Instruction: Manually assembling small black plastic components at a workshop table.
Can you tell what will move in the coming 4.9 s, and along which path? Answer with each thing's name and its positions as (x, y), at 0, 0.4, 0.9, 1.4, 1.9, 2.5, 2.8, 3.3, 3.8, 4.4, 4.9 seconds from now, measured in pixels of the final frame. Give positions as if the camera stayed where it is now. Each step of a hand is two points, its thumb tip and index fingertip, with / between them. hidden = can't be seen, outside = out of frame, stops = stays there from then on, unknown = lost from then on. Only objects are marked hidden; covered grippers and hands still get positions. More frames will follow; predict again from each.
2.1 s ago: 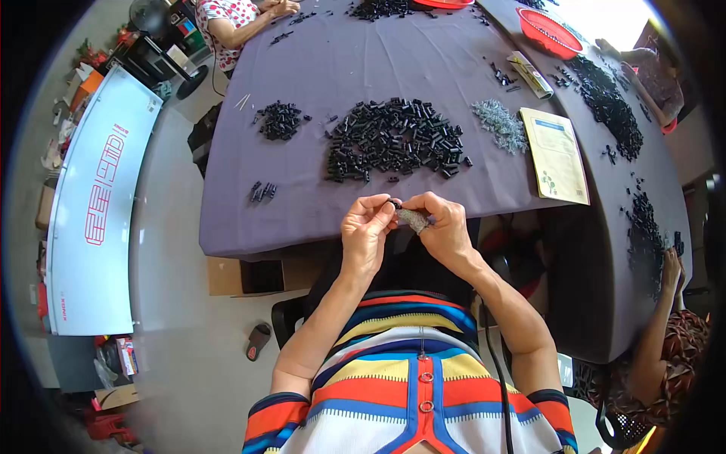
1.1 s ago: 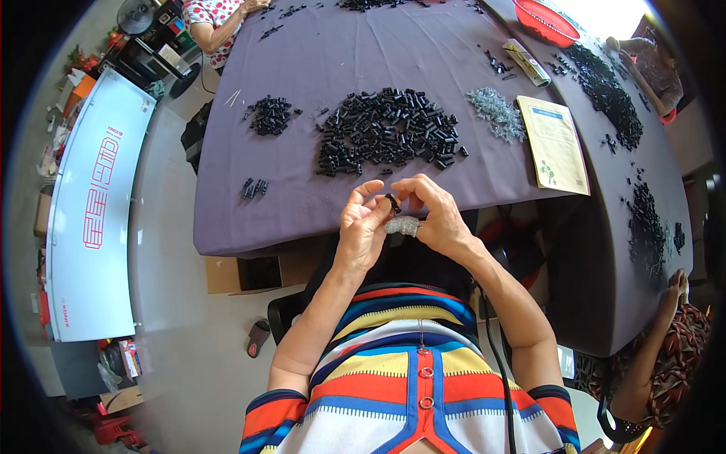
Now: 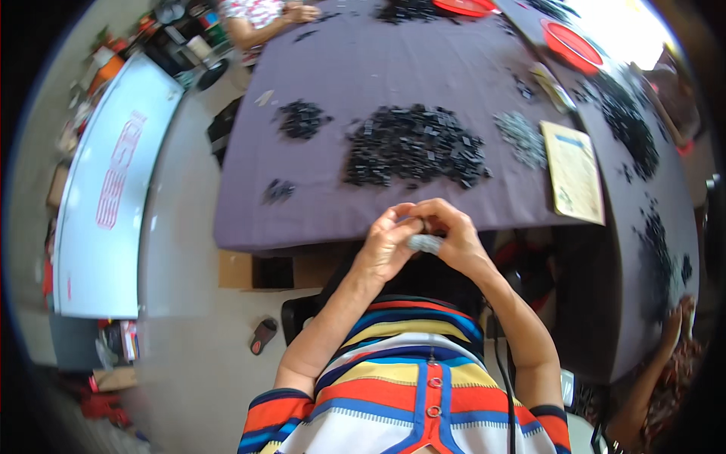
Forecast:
left hand: (414, 221)/(414, 205) (308, 187)/(304, 184) (304, 177)/(296, 177) (291, 185)/(285, 189) (223, 200)/(230, 202) (239, 246)/(245, 250) (233, 242)/(244, 249) (285, 216)/(280, 213) (244, 261)/(243, 261) (243, 235)/(235, 229) (377, 201)/(379, 200)
right hand: (414, 239)/(415, 214) (429, 222)/(428, 209) (432, 223)/(431, 211) (434, 223)/(431, 212) (434, 223)/(433, 213) (446, 224)/(436, 213) (443, 221)/(435, 213) (434, 226)/(428, 216) (435, 225)/(431, 214) (424, 228)/(424, 217) (529, 168)/(530, 162)

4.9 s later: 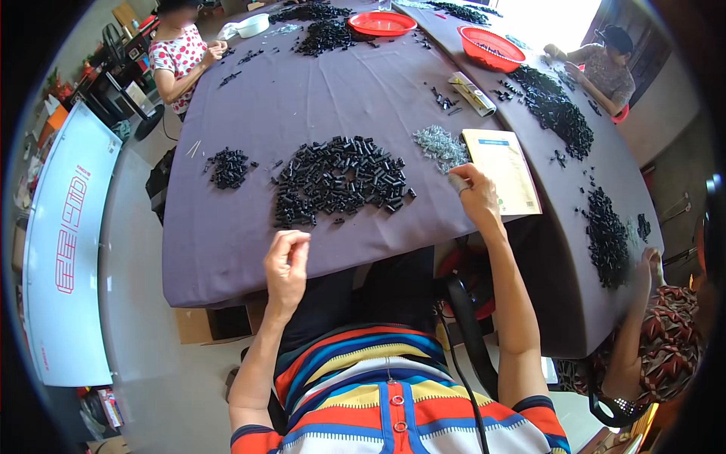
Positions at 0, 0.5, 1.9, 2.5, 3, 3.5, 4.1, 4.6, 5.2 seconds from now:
left hand: (305, 242)/(307, 241) (331, 240)/(331, 237) (357, 204)/(354, 198) (335, 164)/(325, 159) (343, 169)/(327, 176) (327, 213)/(324, 213) (328, 224)/(326, 217) (325, 223)/(326, 218) (340, 230)/(339, 223)
right hand: (451, 178)/(451, 171) (448, 175)/(440, 165) (435, 191)/(429, 179) stops

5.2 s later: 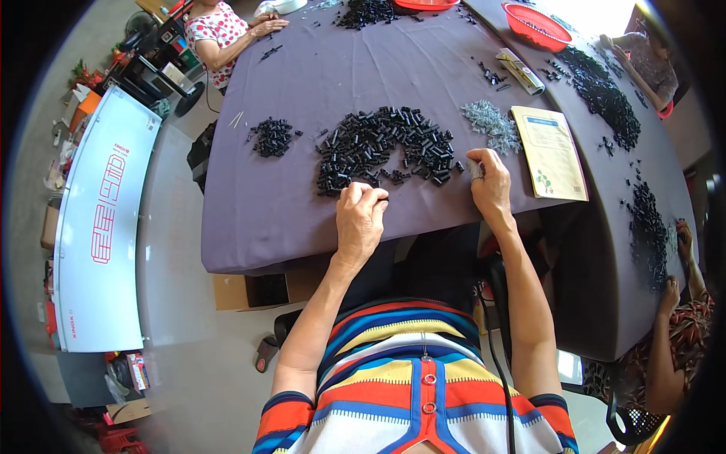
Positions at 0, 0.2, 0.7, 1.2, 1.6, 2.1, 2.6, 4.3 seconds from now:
black plastic component: (383, 199) (372, 197) (371, 208) (376, 211) (372, 218) (361, 205) (361, 208) (370, 212)
small black plastic insert: hidden hidden hidden hidden hidden hidden (379, 179) (382, 212)
left hand: (384, 201)/(383, 194) (374, 201)/(373, 196) (370, 204)/(370, 197) (378, 207)/(377, 203) (371, 211)/(372, 208) (362, 204)/(362, 197) (361, 207)/(363, 201) (370, 207)/(368, 203)
right hand: (477, 169)/(472, 157) (455, 166)/(454, 157) (394, 224)/(385, 204) (394, 223)/(388, 204) (388, 223)/(390, 208) (414, 188)/(406, 178) (390, 187)/(385, 179) (394, 219)/(386, 208)

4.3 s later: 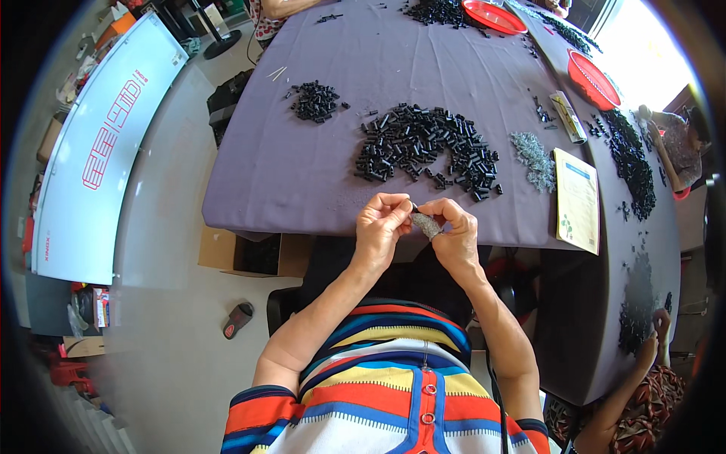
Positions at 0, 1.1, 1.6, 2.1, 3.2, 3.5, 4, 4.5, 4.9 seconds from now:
black plastic component: (413, 209) (412, 207) (413, 204) (413, 206) (414, 207) (413, 206) (421, 221) stops
left hand: (406, 202)/(404, 198) (404, 206)/(402, 202) (405, 205)/(402, 201) (406, 208)/(403, 203) (407, 206)/(404, 203) (407, 204)/(404, 198) (414, 212)/(410, 196) (416, 213)/(411, 198) (410, 211)/(403, 197)
right hand: (425, 220)/(423, 208) (420, 222)/(423, 214) (420, 220)/(423, 214) (421, 221)/(422, 216) (422, 224)/(420, 212) (421, 224)/(420, 211) (418, 234)/(420, 211) stops

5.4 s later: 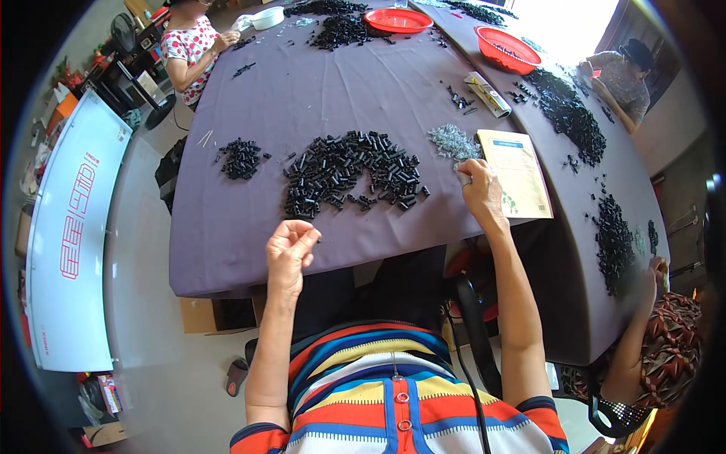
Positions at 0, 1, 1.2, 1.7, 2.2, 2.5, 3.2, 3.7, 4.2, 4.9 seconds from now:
black plastic component: (316, 238) hidden hidden hidden hidden (246, 241) stops
black plastic component: hidden hidden hidden hidden hidden hidden hidden (310, 220) (308, 217) (338, 240)
left hand: (314, 231)/(308, 227) (250, 238)/(247, 233) (251, 237)/(247, 233) (251, 238)/(249, 232) (253, 239)/(249, 232) (293, 225)/(292, 220) (310, 226)/(307, 224) (309, 223)/(307, 217) (310, 222)/(307, 214) (330, 237)/(331, 232)
right hand: (464, 178)/(459, 171) (464, 175)/(454, 168) (467, 175)/(453, 165) (456, 169)/(449, 166) (454, 173)/(447, 161) (442, 189)/(435, 173) (446, 194)/(434, 176) (447, 195)/(433, 178) (440, 190)/(433, 177) (356, 249)/(347, 237)

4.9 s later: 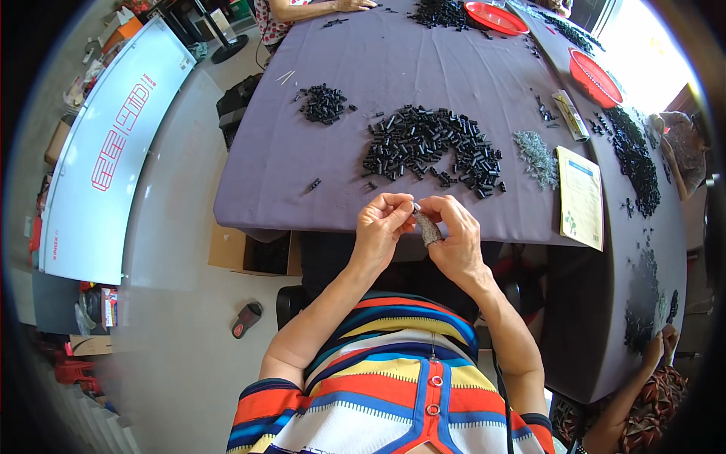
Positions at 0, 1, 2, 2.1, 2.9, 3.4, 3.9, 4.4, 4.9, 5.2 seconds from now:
black plastic component: (414, 208) (364, 179) (369, 185) (370, 185) (411, 196) (416, 200) stops
small black plastic insert: hidden hidden (404, 191) (404, 190) (420, 204) (419, 205) (418, 207) hidden hidden hidden
left hand: (406, 203)/(408, 198) (355, 177)/(356, 172) (359, 180)/(359, 177) (359, 180)/(360, 176) (401, 193)/(403, 186) (409, 200)/(411, 190) stops
right hand: (429, 222)/(427, 206) (423, 210)/(418, 192) (411, 198)/(408, 186) (410, 197)/(409, 185) (433, 219)/(429, 199) (436, 224)/(429, 209) (434, 228)/(426, 211) (438, 228)/(427, 211) (435, 222)/(430, 210) (432, 217)/(430, 209)

